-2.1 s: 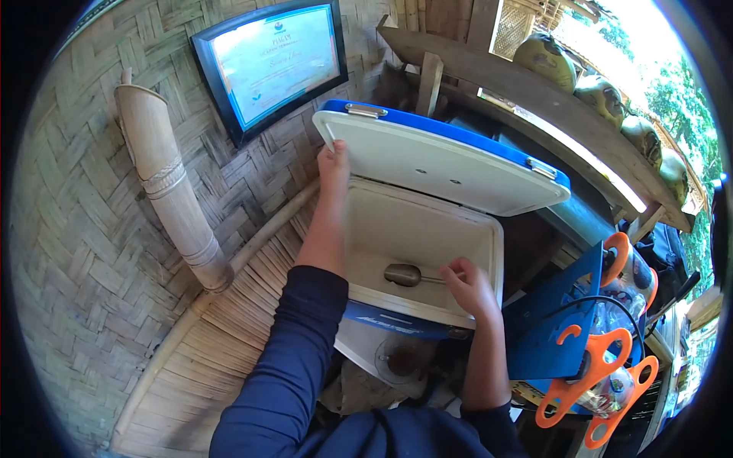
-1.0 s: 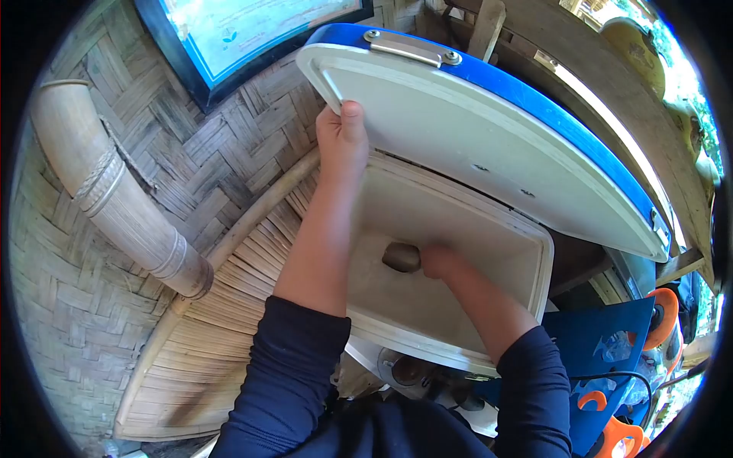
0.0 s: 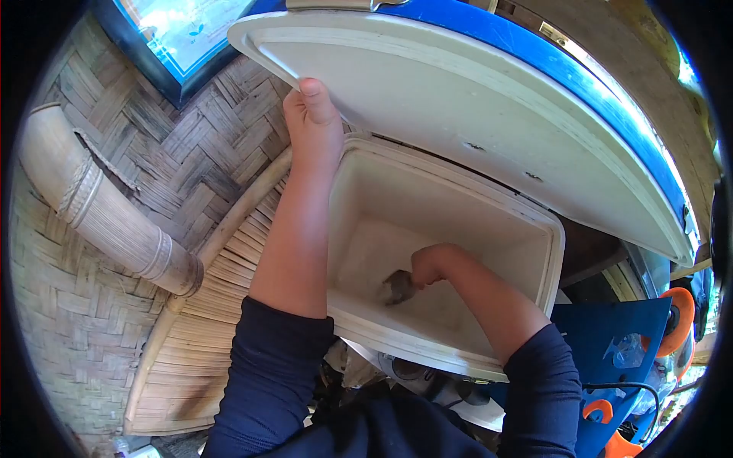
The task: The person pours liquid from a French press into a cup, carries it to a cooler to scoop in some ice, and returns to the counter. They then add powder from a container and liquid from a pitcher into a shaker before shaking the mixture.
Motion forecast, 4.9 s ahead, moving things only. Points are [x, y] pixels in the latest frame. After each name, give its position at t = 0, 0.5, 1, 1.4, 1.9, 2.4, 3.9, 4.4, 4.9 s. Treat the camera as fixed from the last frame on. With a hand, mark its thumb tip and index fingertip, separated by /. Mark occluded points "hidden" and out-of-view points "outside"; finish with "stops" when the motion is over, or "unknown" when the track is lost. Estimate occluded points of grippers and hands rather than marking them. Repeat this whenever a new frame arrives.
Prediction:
blue cooler lid: [481, 114] [480, 114] [480, 111] [499, 111] [508, 116] [497, 149] [437, 239] stops
metal ice scoop: [400, 286] [366, 277] [366, 266] [367, 263] [368, 266] [443, 368] [427, 380] [429, 379] [436, 383]
left hand: [309, 80]/[340, 103] [301, 81]/[332, 97] [309, 80]/[341, 82] [305, 79]/[336, 73] [316, 89]/[323, 64] [337, 170]/[245, 104] [384, 365]/[390, 352] [394, 357]/[401, 346] [410, 402]/[417, 391]
right hand: [424, 289]/[423, 290] [392, 283]/[394, 278] [397, 276]/[397, 270] [395, 276]/[394, 268] [403, 303]/[404, 294] [470, 416]/[480, 396] [441, 404]/[444, 395] [442, 403]/[446, 393] [449, 408]/[455, 399]

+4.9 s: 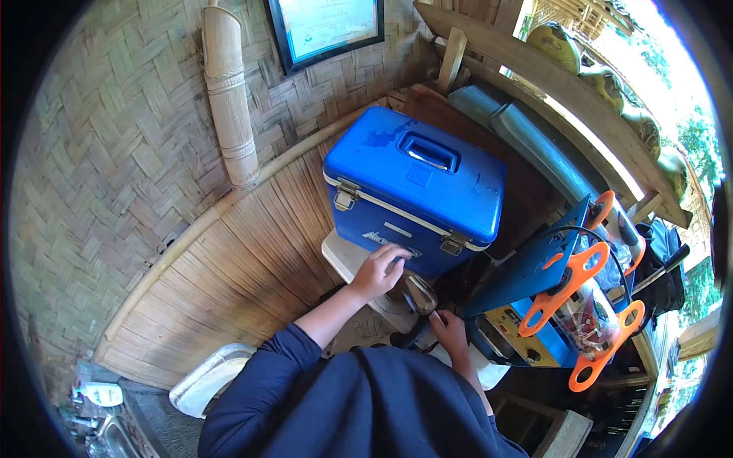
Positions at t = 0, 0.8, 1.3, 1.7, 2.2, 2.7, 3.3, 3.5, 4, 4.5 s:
blue cooler lid: [418, 169] [421, 161] [438, 130] [436, 136] [427, 151] [420, 168] stops
metal ice scoop: [419, 295] [429, 253] [424, 202] hidden hidden hidden hidden hidden hidden hidden
glass cup of tea with saucer: [400, 291] [400, 291] [400, 291] [400, 291] [400, 291] [400, 291] [396, 288] [395, 288] [387, 291] [356, 311]
left hand: [401, 263]/[406, 251] [425, 211]/[430, 184] [462, 138]/[443, 115] [457, 150]/[438, 117] [437, 191]/[427, 149] [417, 211]/[410, 177] [381, 302]/[368, 291] [385, 301]/[375, 287] [374, 308]/[365, 290] [336, 326]/[326, 302]
right hand: [432, 317]/[436, 314] [449, 284]/[449, 279] [440, 211]/[442, 205] [428, 217]/[428, 215] [481, 239]/[501, 225] [446, 256]/[493, 238] [391, 308]/[414, 274] [387, 304]/[408, 273] [380, 309]/[399, 274] [351, 333]/[366, 291]

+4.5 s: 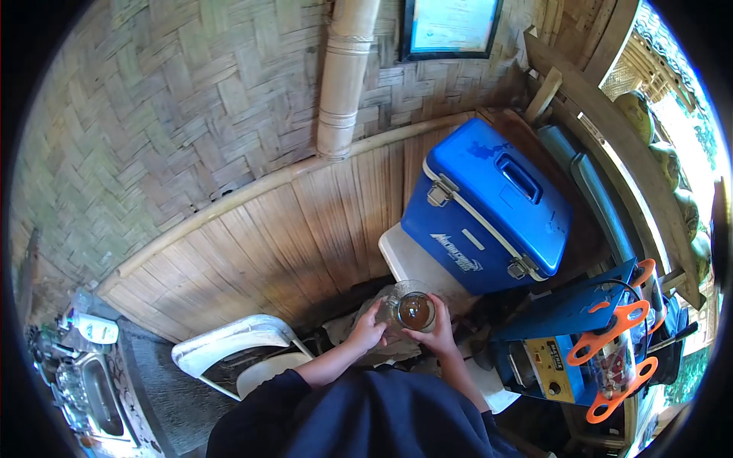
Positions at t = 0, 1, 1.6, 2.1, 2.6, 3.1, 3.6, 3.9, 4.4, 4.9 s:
glass cup of tea with saucer: [412, 311] [344, 359] [289, 435] outside outside outside outside outside hidden hidden
left hand: [388, 322]/[382, 296] [336, 383]/[312, 364] [302, 453]/[278, 445] outside outside outside outside outside unknown
right hand: [405, 332]/[431, 295] [358, 378]/[337, 335] [312, 444]/[266, 422] outside outside outside unknown

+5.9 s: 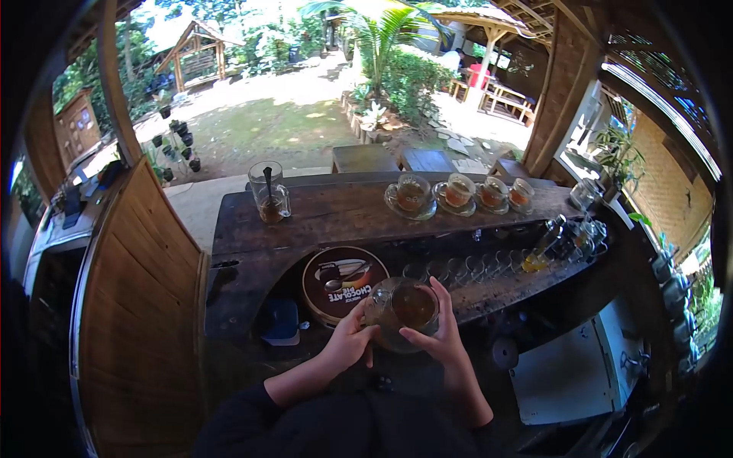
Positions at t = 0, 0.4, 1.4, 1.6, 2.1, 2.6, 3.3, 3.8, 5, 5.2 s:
glass cup of tea with saucer: [409, 309] [415, 256] [342, 198] stops
left hand: [379, 327]/[379, 297] [403, 280]/[389, 255] [336, 216]/[330, 202] [336, 216]/[330, 203] [337, 217]/[325, 205] [335, 216]/[321, 206] [336, 218]/[319, 211] [366, 230]/[368, 232] [508, 373]/[510, 376] [545, 390]/[545, 394]
right hand: [402, 333]/[433, 278] [427, 275]/[441, 214] [349, 198]/[337, 165] [349, 198]/[338, 167] [351, 197]/[342, 173] [347, 200]/[336, 171] [347, 201]/[343, 166] [393, 228]/[388, 191] [518, 378]/[514, 371] [549, 399]/[545, 395]

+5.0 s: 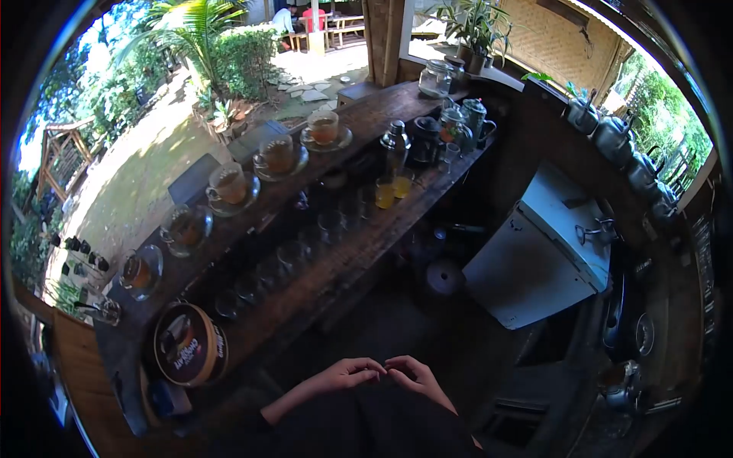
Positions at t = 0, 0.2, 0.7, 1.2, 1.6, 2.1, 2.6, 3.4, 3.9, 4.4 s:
metal teaspoon: hidden hidden hidden hidden hidden hidden hidden [475, 46] [522, 55] [541, 139]
left hand: [373, 374]/[384, 373] [449, 368]/[455, 369] [485, 313]/[488, 313] [489, 215]/[498, 213] [509, 191]/[515, 190] [504, 175]/[506, 174] [467, 189]/[469, 189] [456, 185]/[460, 187] [469, 176]/[474, 179] [527, 161]/[529, 166]
right hand: [392, 373]/[389, 363] [464, 373]/[458, 367] [497, 329]/[491, 328] [527, 243]/[523, 241] [540, 202]/[536, 202] [538, 140]/[534, 139] [487, 66]/[487, 60] [474, 50]/[477, 44] [527, 56]/[529, 47] [543, 143]/[541, 132]

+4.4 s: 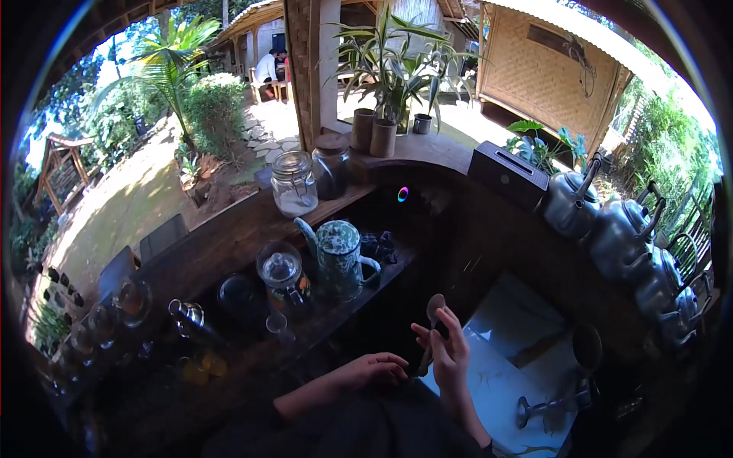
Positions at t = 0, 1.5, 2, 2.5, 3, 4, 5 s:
metal teaspoon: [432, 329] outside outside [83, 406] [70, 400] [63, 377] [64, 377]
left hand: [394, 365]/[406, 364] outside outside [100, 437]/[101, 434] unknown
right hand: [435, 335]/[438, 310] outside unknown

